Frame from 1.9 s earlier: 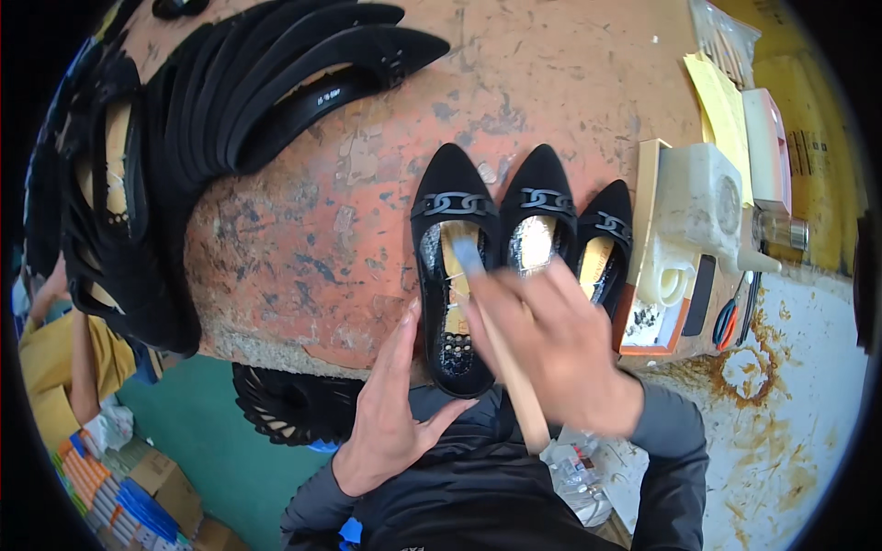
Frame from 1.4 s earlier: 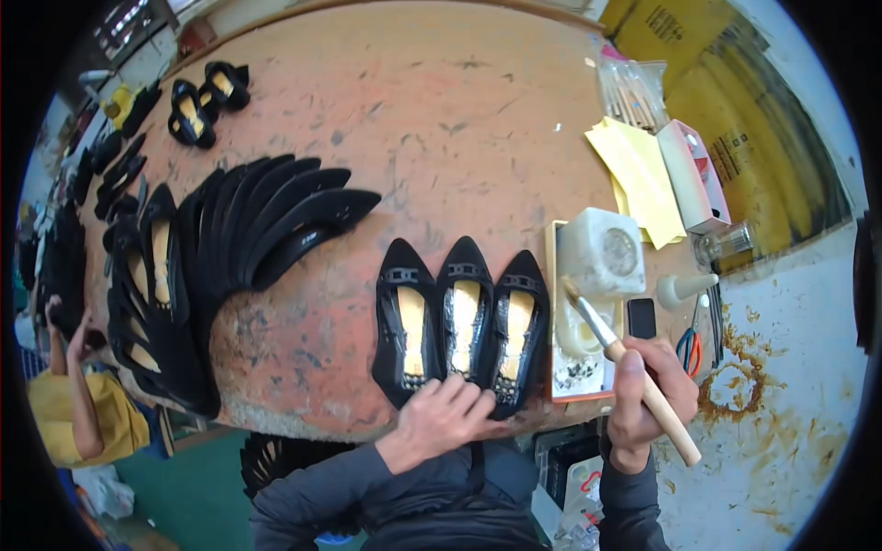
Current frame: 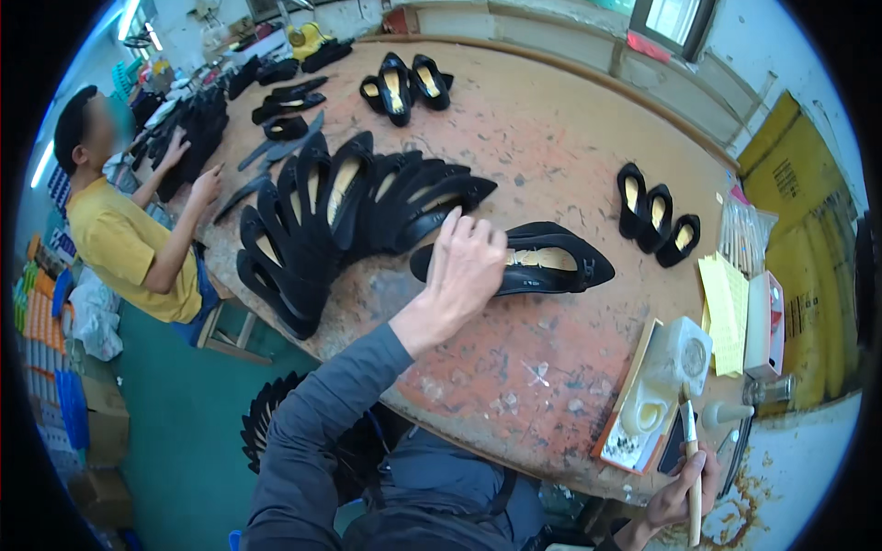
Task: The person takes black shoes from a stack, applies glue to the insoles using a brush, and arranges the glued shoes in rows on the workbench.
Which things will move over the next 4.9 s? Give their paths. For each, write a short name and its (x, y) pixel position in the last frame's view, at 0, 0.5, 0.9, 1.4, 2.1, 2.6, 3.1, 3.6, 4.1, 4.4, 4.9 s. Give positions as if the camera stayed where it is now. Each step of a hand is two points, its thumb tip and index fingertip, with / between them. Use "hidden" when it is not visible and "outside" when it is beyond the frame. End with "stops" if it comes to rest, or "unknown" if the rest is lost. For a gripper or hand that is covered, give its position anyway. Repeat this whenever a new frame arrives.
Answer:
wooden-handled glue brush: (692, 468) (689, 462) (674, 442) (673, 454) (662, 481) (614, 440) (576, 459) (566, 456) (658, 449) (700, 449) (669, 463)
black pointed flat shoe: (537, 264) (568, 361) (568, 361) (568, 361) (561, 387) (559, 389) (564, 387) (565, 388) (574, 384) stops
black pointed flat shoe: (531, 233) (532, 342) (532, 342) (527, 320) (516, 325) (516, 325) (516, 325) (516, 325) (516, 325) (516, 327) (536, 361)
black pointed flat shoe: hidden (483, 288) (465, 259) (470, 285) (470, 285) (470, 285) (470, 285) (470, 285) (470, 285) (479, 291) (491, 342)
left hand: (489, 250)/(491, 244) (483, 327)/(454, 312) (461, 287)/(451, 266) (511, 396)/(521, 371) (520, 465)/(534, 431) (513, 471)/(524, 402) (522, 472)/(523, 407) (520, 473)/(523, 408) (448, 306)/(446, 268) (466, 337)/(477, 309) (488, 441)/(484, 421)
right hand: (702, 454)/(699, 442) (685, 457)/(690, 448) (664, 430)/(669, 426) (660, 441)/(665, 437) (650, 460)/(654, 455) (597, 436)/(605, 424) (563, 460)/(565, 442) (558, 448)/(567, 431) (657, 440)/(657, 435) (709, 434)/(696, 441) (664, 449)/(667, 444)

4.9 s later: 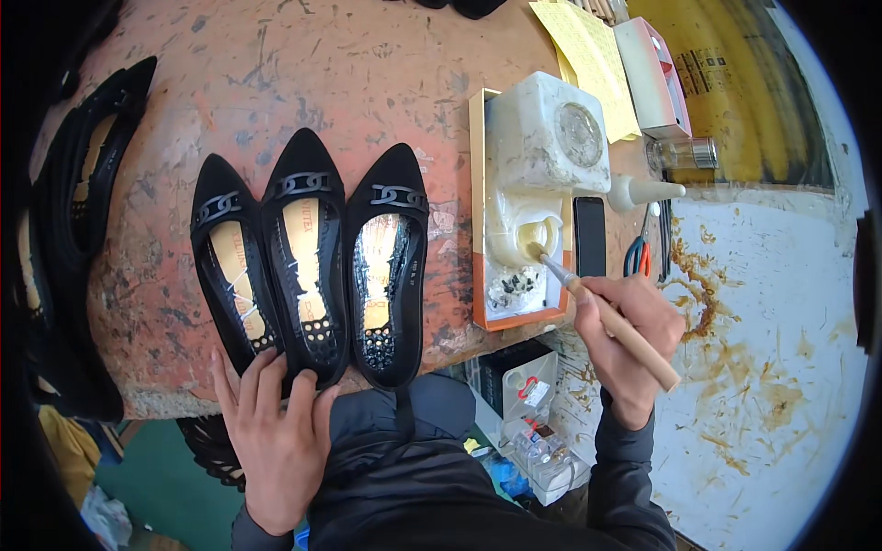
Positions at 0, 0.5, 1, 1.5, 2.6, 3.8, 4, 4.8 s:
wooden-handled glue brush: (602, 315) (590, 332) (415, 349) (387, 361) (597, 265) (601, 322) (565, 337) (387, 397)
black pointed flat shoe: (237, 269) (237, 277) (240, 272) (239, 271) (243, 271) (252, 285) (253, 289) (276, 288)
left hand: (329, 393)/(304, 374) (335, 400)/(286, 337) (342, 400)/(290, 338) (346, 402)/(290, 342) (301, 391)/(288, 338) (298, 412)/(282, 355) (298, 413)/(234, 341) (319, 415)/(258, 351)
right hand: (585, 293)/(588, 285) (584, 307)/(590, 297) (386, 344)/(380, 316) (365, 354)/(345, 346) (635, 250)/(604, 249) (572, 307)/(579, 294) (549, 323)/(552, 314) (374, 410)/(385, 366)

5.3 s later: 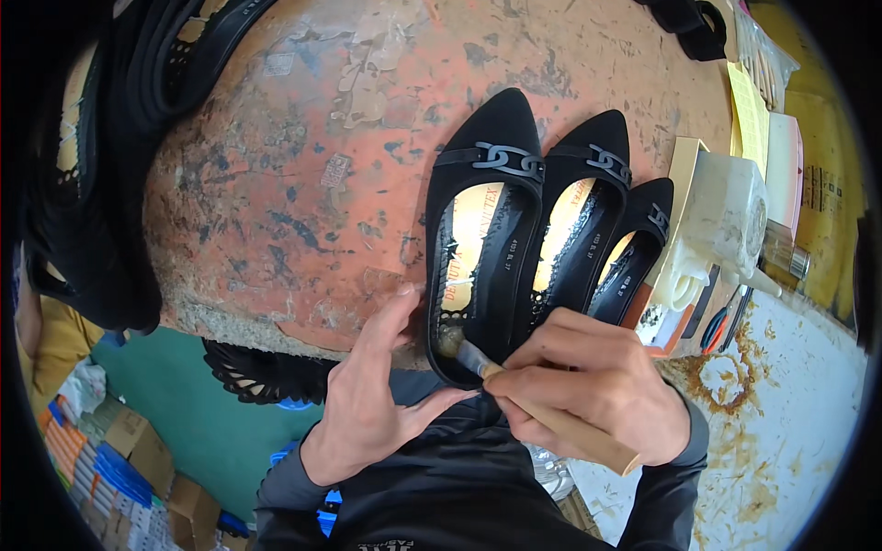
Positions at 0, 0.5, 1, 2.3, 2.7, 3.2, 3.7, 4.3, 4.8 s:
wooden-handled glue brush: (540, 405) (540, 306) (518, 372) (738, 343) (724, 358) (727, 371) (717, 364) (694, 384) (710, 384)
black pointed flat shoe: hidden hidden hidden outside outside (464, 10) (512, 172) (526, 212) (534, 251)
black pointed flat shoe: hidden hidden hidden hidden hidden outside (404, 125) (466, 182) (463, 219)
black pointed flat shoe: hidden hidden hidden hidden hidden hidden (307, 84) (376, 176) (373, 211)
right hand: (512, 413)/(505, 388) (527, 287)/(533, 255) (497, 359)/(506, 318) (752, 345)/(751, 315) (734, 361)/(733, 337) (736, 372)/(737, 349) (712, 350)/(716, 343) (694, 361)/(704, 354) (703, 366)/(713, 359)

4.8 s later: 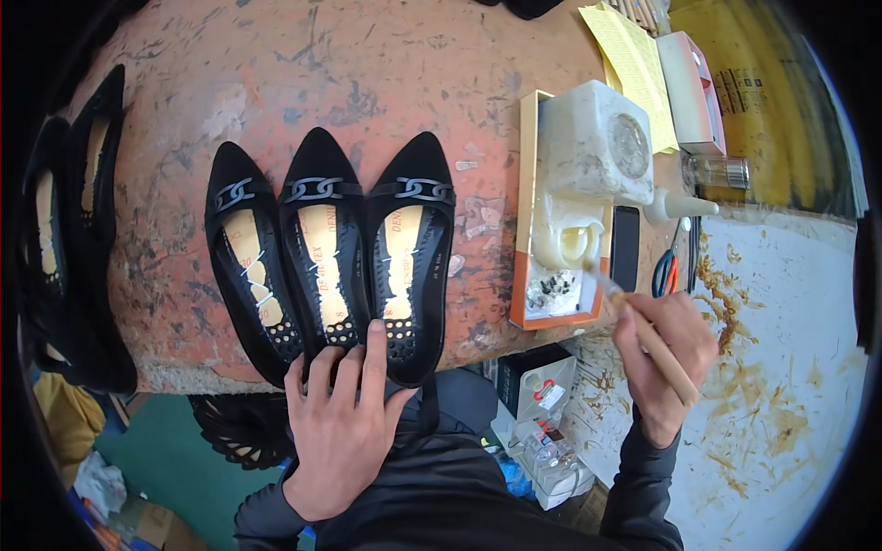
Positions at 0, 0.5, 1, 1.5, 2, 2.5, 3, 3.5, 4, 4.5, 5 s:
wooden-handled glue brush: (641, 332) (498, 331) (484, 340) (462, 384) (543, 355) (644, 324) (635, 339) (441, 325) (450, 330) (420, 339) (657, 305)
black pointed flat shoe: (411, 258) (416, 257) (412, 255) (414, 255) (449, 234) stops
black pointed flat shoe: (325, 248) (326, 241) (323, 237) (325, 239) (323, 258) (364, 254) (366, 258) (368, 253) (369, 250) (363, 251) (382, 236)
black pointed flat shoe: (252, 262) (250, 261) (248, 259) (250, 260) (241, 255) (283, 246) (287, 242) (297, 239) (297, 234) (289, 237) (307, 240)
left hand: (404, 394)/(373, 325) (407, 389)/(373, 323) (405, 392)/(372, 328) (407, 393)/(376, 327) (349, 395)/(316, 334) (365, 391)/(349, 375) (377, 396)/(343, 331) (389, 395)/(343, 335) (390, 396)/(345, 336) (382, 396)/(342, 337) (345, 372)/(353, 323)
right hand: (626, 315)/(634, 303) (467, 325)/(473, 304) (461, 344)/(441, 322) (451, 368)/(451, 343) (526, 347)/(541, 327) (630, 304)/(639, 296) (627, 322)/(635, 314) (416, 319)/(412, 304) (418, 311)/(397, 288) (407, 323)/(398, 287) (637, 283)/(641, 283)

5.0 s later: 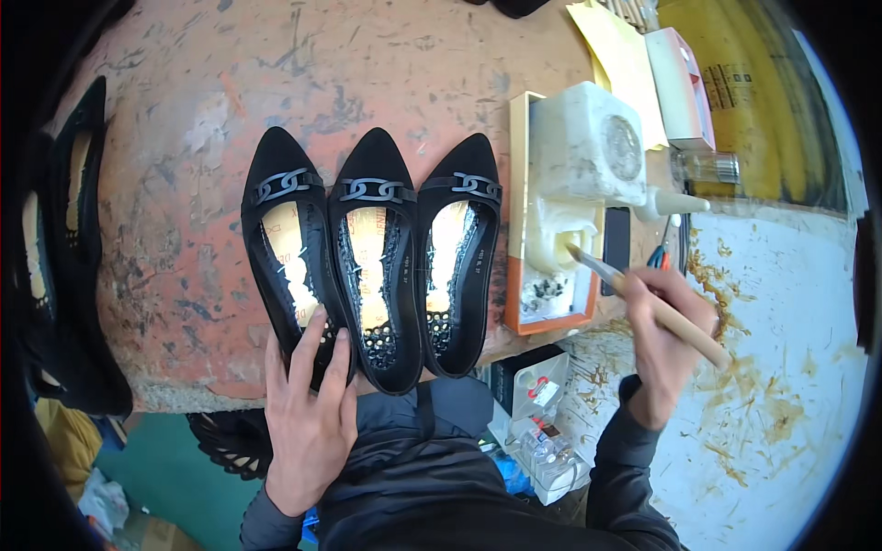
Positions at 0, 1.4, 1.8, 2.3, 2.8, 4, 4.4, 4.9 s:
wooden-handled glue brush: (648, 304) (375, 342) (374, 323) (392, 426) (507, 332) (631, 263) (626, 308) (655, 302)
black pointed flat shoe: (294, 253) (315, 275) (315, 276) (314, 277) (315, 262) hidden hidden hidden
black pointed flat shoe: hidden hidden hidden hidden hidden hidden (191, 215) (293, 108)
nested pair of black flat shoes: hidden hidden hidden hidden hidden hidden (91, 229) (110, 239)
left hand: (339, 384)/(344, 335) (363, 407)/(269, 328) (363, 408)/(269, 329) (363, 409)/(271, 332) (422, 403)/(417, 352) (55, 284)/(38, 339) (132, 324)/(100, 277) (184, 202)/(178, 173)
right hand: (627, 283)/(630, 282) (345, 346)/(333, 329) (355, 328)/(332, 315) (372, 416)/(354, 393) (494, 314)/(489, 292) (638, 250)/(622, 234) (620, 293)/(620, 272) (664, 295)/(653, 270)

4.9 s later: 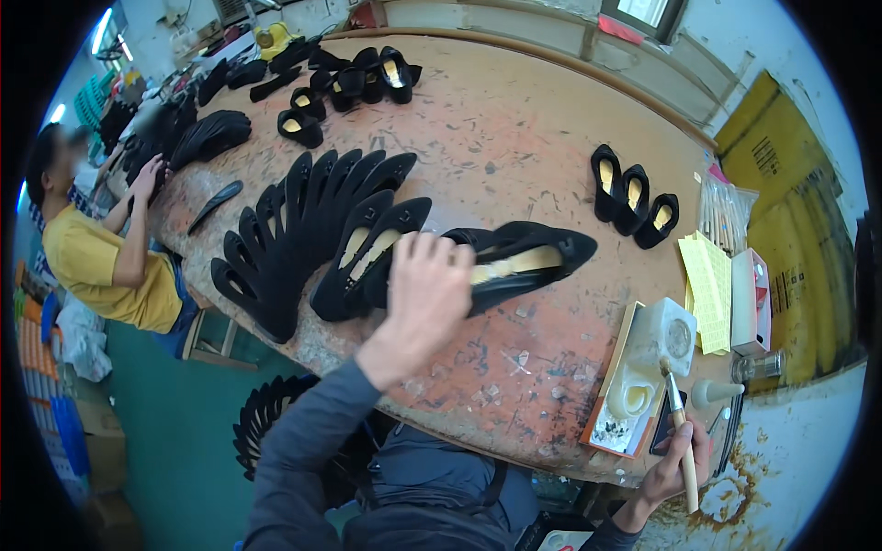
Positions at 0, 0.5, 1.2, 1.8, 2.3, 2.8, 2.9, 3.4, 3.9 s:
wooden-handled glue brush: (681, 435) (688, 448) (664, 440) (660, 445) (668, 425) (557, 437) (547, 452) (549, 395) (560, 426)
black pointed flat shoe: (524, 264) (537, 332) (523, 368) (527, 376) (535, 375) (534, 371) (536, 369) (536, 367) (547, 366)
black pointed flat shoe: (507, 234) (486, 313) (481, 346) (485, 352) (493, 349) (494, 345) (496, 343) (498, 342) (509, 350)
black pointed flat shoe: hidden (446, 263) (462, 324) (462, 332) (470, 327) stops
left hand: (458, 273)/(460, 258) (469, 300)/(430, 283) (483, 443)/(484, 421) (487, 461)/(488, 399) (490, 461)/(497, 399) (491, 462)/(497, 401) (494, 458)/(497, 403) (490, 460)/(496, 401) (478, 452)/(487, 393)
right hand: (687, 427)/(684, 415) (686, 445)/(690, 433) (657, 428)/(663, 425) (649, 436)/(653, 429) (673, 425)/(676, 416) (542, 433)/(547, 417) (527, 455)/(531, 438) (542, 386)/(550, 364) (545, 408)/(557, 396)

